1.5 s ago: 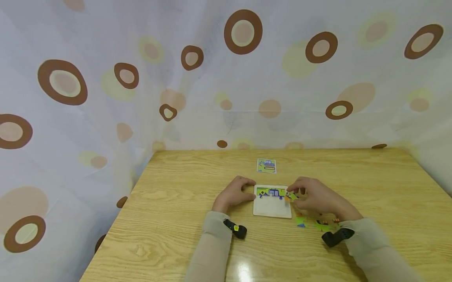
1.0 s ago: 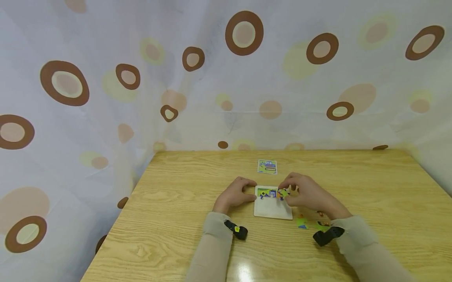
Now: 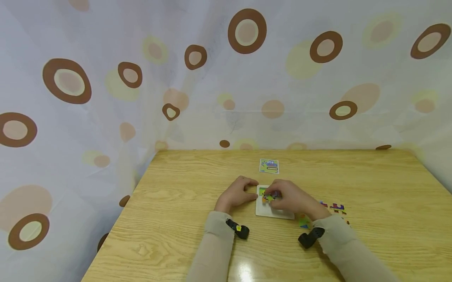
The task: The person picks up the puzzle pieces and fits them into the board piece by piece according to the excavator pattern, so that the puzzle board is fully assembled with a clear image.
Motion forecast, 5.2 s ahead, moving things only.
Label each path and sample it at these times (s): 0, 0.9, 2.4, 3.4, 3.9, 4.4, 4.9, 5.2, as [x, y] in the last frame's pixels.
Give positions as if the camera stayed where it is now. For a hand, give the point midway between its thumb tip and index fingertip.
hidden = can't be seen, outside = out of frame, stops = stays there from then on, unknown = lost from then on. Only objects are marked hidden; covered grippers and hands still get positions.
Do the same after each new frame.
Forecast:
right hand: [271, 197] [268, 199] [267, 200] [292, 195] [314, 195] [321, 202] stops

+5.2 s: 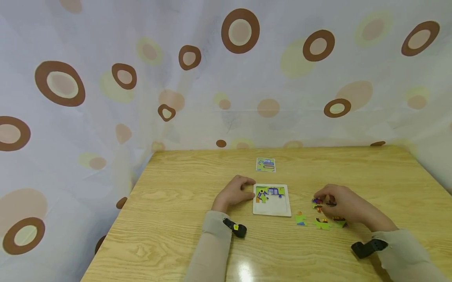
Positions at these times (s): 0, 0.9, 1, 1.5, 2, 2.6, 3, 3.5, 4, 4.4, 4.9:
purple and red puzzle piece with excavator body: [319, 204] [292, 196] [290, 195] [280, 196] [274, 198] stops
right hand: [318, 200] [294, 194] [292, 194] [281, 194] [277, 196] [274, 196] [273, 196] [274, 196] [278, 194] [291, 195] [309, 195]

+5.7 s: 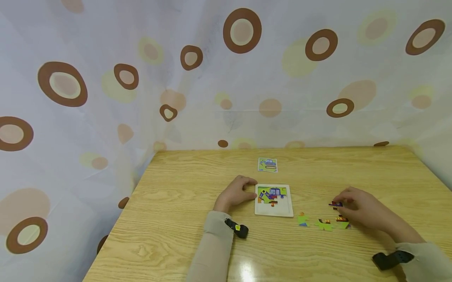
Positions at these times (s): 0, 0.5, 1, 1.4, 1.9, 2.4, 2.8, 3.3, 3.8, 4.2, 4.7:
purple and green puzzle piece with excavator rear: [336, 205] [336, 205] [336, 205] [336, 203] [324, 199] [309, 197] [296, 197] [284, 198] stops
right hand: [335, 203] [336, 205] [336, 205] [335, 202] [324, 198] [310, 198] [298, 197] [287, 199] stops

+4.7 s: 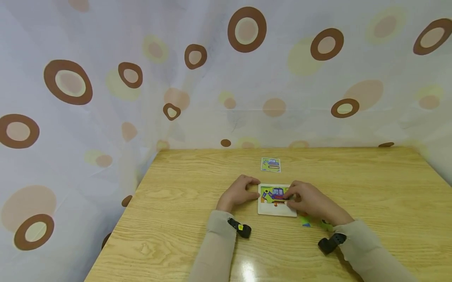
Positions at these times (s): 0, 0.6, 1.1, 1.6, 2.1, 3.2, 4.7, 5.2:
green puzzle piece with blue corner: [306, 222] [306, 222] [306, 222] [306, 220] [306, 219] [305, 216] [276, 207] [269, 207]
right hand: [287, 199] [293, 198] [301, 207] [301, 212] [301, 215] [302, 212] [277, 203] [271, 205]

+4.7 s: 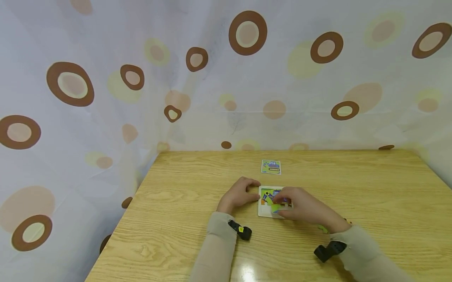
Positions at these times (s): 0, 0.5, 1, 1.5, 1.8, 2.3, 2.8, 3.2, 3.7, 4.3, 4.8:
green puzzle piece with blue corner: [277, 208] [270, 209] [266, 209] stops
right hand: [278, 205] [272, 207] [269, 207] [268, 206] [269, 206] [270, 205] [273, 205] [283, 206] [304, 201] [325, 207] [326, 221]

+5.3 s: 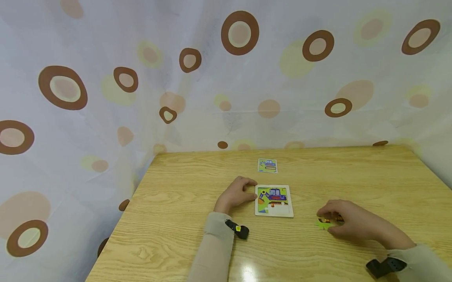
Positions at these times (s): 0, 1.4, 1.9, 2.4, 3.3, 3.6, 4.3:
green puzzle piece with excavator track: [326, 223] [288, 206] [276, 207] stops
right hand: [321, 220] [289, 205] [279, 206] [276, 206] [277, 207] [284, 202] [326, 207]

